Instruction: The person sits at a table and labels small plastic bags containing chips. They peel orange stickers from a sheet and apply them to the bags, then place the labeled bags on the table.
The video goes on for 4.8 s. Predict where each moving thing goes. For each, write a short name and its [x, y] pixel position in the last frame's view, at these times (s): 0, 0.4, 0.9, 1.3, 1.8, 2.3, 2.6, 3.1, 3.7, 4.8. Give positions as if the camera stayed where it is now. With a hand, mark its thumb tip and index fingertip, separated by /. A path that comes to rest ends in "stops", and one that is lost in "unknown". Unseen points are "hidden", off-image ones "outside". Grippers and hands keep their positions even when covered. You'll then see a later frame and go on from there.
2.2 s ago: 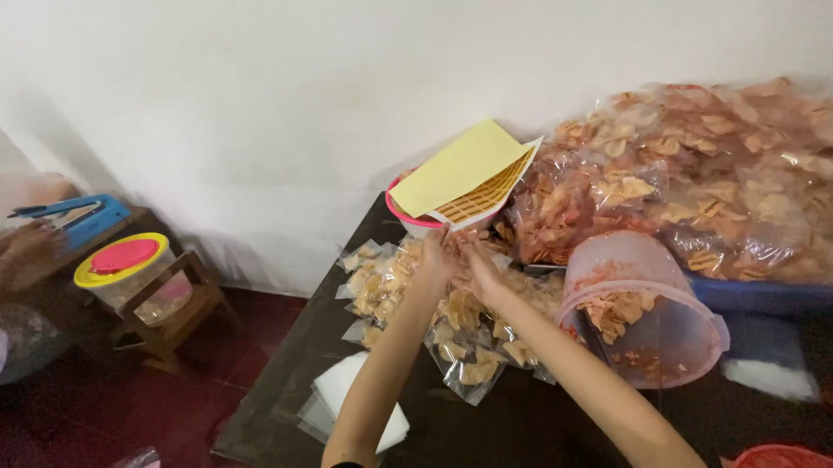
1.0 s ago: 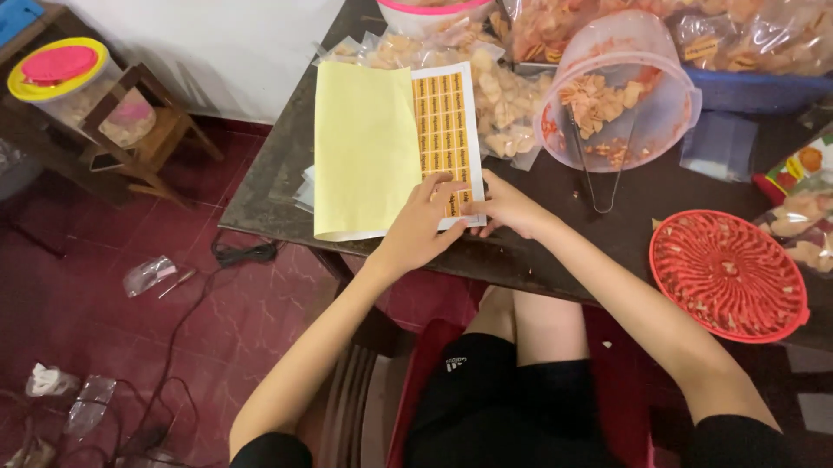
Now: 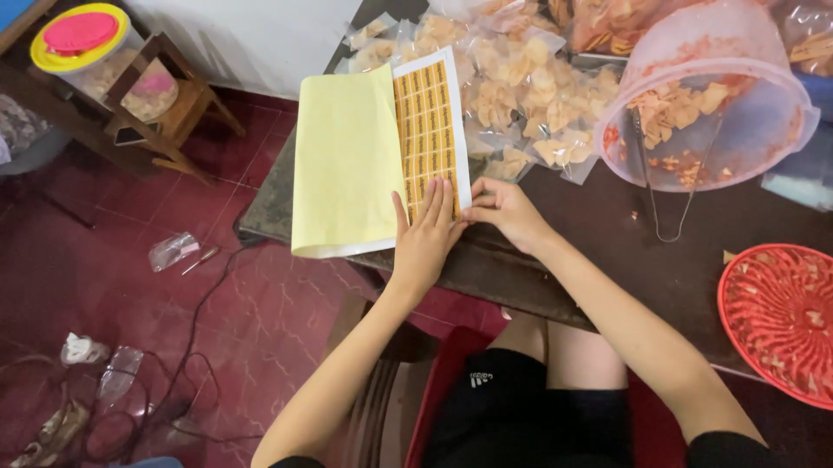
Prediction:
small clear bag of chips: [505, 165] [505, 165] [505, 165] [505, 165] [505, 165] [505, 165] [493, 174] [481, 196] [478, 208] [510, 211]
orange label sticker: hidden hidden hidden [451, 205] [458, 204] [491, 175] [500, 165] [477, 191] [499, 168] [513, 173]
left hand: [467, 221]/[452, 182] [471, 216]/[471, 186] [468, 216]/[465, 187] [449, 209]/[452, 184] [446, 198]/[460, 179] [427, 203]/[431, 170] [440, 208]/[426, 169] [470, 221]/[472, 181] [483, 238]/[489, 205] [503, 186]/[484, 160]
right hand: [460, 214]/[463, 201] [465, 209]/[467, 198] [458, 210]/[460, 198] [461, 214]/[457, 199] [463, 213]/[461, 193] [502, 165]/[497, 167] [510, 159]/[503, 168] [481, 188]/[478, 199] [511, 165]/[501, 184] [517, 170]/[508, 173]

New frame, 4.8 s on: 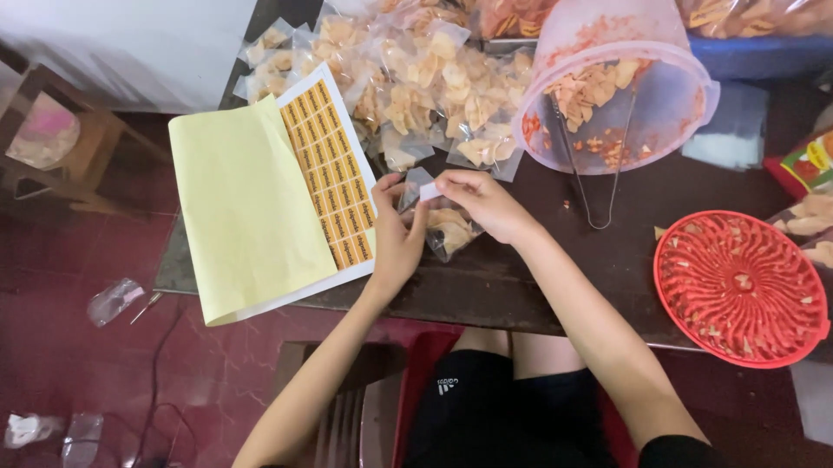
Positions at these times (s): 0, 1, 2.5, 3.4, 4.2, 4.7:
small clear bag of chips: [442, 221] [420, 208] [416, 209] [412, 205] [420, 218] [425, 205]
orange label sticker: [431, 190] [419, 179] [421, 187] [441, 183] [440, 227] [469, 176]
left hand: [424, 204]/[400, 178] [439, 218]/[406, 177] [422, 213]/[407, 189] [417, 210]/[405, 187] [441, 226]/[413, 185] [423, 214]/[411, 174]
right hand: [434, 186]/[425, 189] [420, 176]/[414, 176] [431, 185]/[426, 180] [445, 179]/[445, 180] [441, 220]/[441, 222] [474, 170]/[472, 165]

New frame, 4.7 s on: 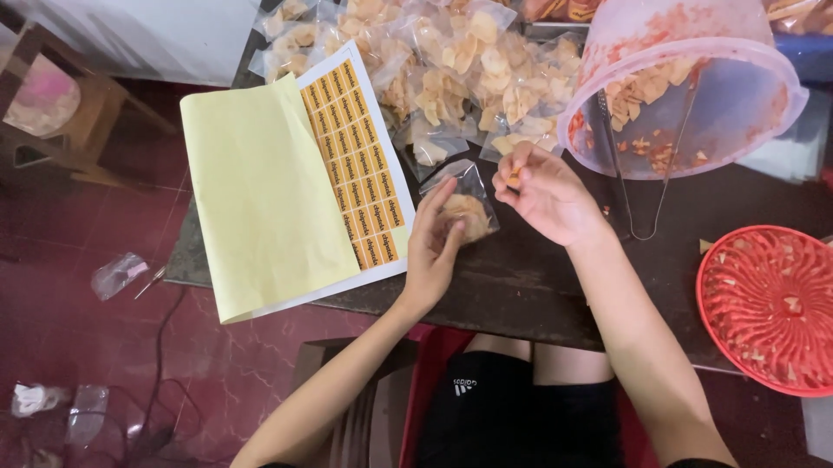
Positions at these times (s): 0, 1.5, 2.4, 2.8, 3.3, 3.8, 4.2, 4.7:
small clear bag of chips: [461, 208] [464, 220] [457, 216] [456, 217] [442, 208] stops
orange label sticker: [513, 179] [496, 183] [490, 211] [469, 214] [446, 222] stops
left hand: [461, 220]/[452, 177] [471, 226]/[452, 188] [451, 214]/[453, 185] [464, 223]/[454, 186] [459, 221]/[434, 178] stops
right hand: [518, 174]/[516, 168] [490, 185]/[492, 184] [482, 198]/[484, 186] [468, 205]/[470, 199] [452, 218]/[454, 210] [456, 209]/[457, 200] [452, 211]/[455, 201] [449, 210]/[450, 201]

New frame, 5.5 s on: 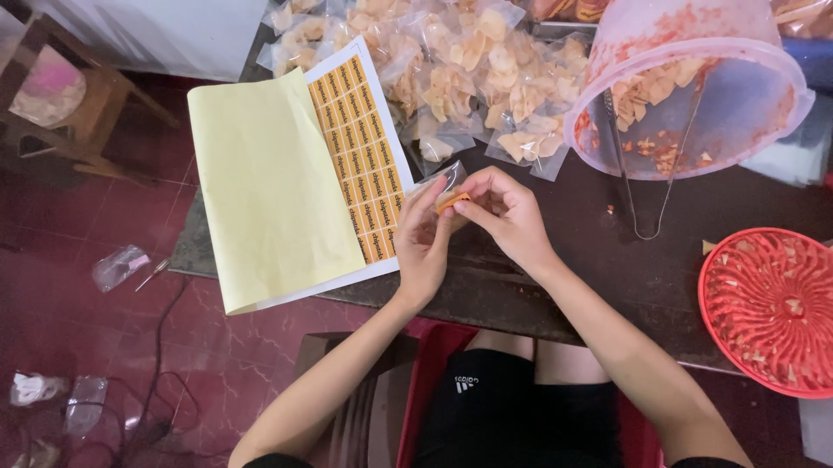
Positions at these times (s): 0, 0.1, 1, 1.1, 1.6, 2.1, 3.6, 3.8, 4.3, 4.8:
left hand: [449, 210]/[439, 176] [451, 209]/[441, 177] [465, 212]/[441, 172] [463, 212]/[439, 172] [463, 214]/[443, 178] [463, 216]/[443, 179] [470, 220]/[446, 178] [461, 214]/[445, 176] [464, 214]/[452, 195] [452, 205]/[451, 200]

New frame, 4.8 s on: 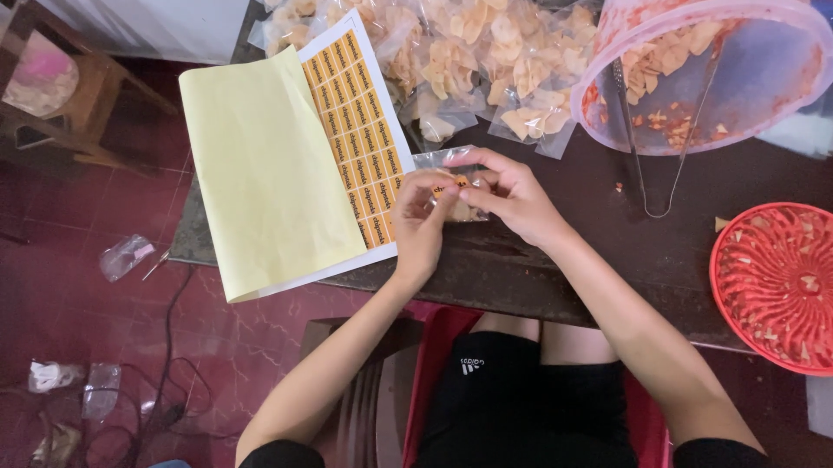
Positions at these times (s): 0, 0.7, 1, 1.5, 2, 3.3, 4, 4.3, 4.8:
small clear bag of chips: [453, 186] [459, 186] [465, 186] [466, 186] [457, 181] [469, 194] [451, 190] [451, 186] [452, 176]
orange label sticker: [450, 187] [457, 183] [465, 183] [464, 187] [460, 184] [468, 192] [449, 186] [451, 186] [454, 176]
left hand: [454, 186]/[453, 181] [444, 182]/[446, 162] [449, 188]/[449, 160] [466, 195]/[434, 146] [460, 190]/[407, 146] [429, 184]/[424, 168] [442, 188]/[422, 175] [457, 188]/[404, 162] [444, 182]/[408, 158]
right hand: [459, 197]/[445, 160] [463, 173]/[450, 160] [459, 185]/[448, 156] [471, 171]/[451, 143] [464, 191]/[447, 150] [472, 181]/[452, 150] [454, 186]/[441, 163] [453, 184]/[449, 168] [469, 173]/[464, 126]

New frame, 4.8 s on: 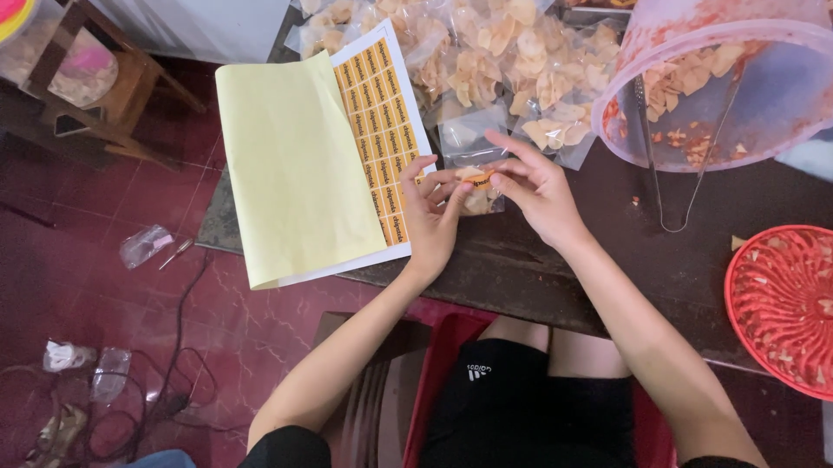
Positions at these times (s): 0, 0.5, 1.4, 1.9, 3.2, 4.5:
orange label sticker: [476, 179] [478, 176] [478, 183] [486, 183] [480, 188] [478, 196]
left hand: [466, 184]/[433, 160] [469, 186]/[445, 168] [476, 188]/[463, 181] [474, 189]/[472, 185] [472, 196]/[463, 160] [474, 192]/[461, 159]
right hand: [491, 177]/[489, 132] [490, 181]/[489, 140] [478, 193]/[477, 153] [486, 181]/[482, 155] [474, 188]/[470, 151] [477, 180]/[462, 164]

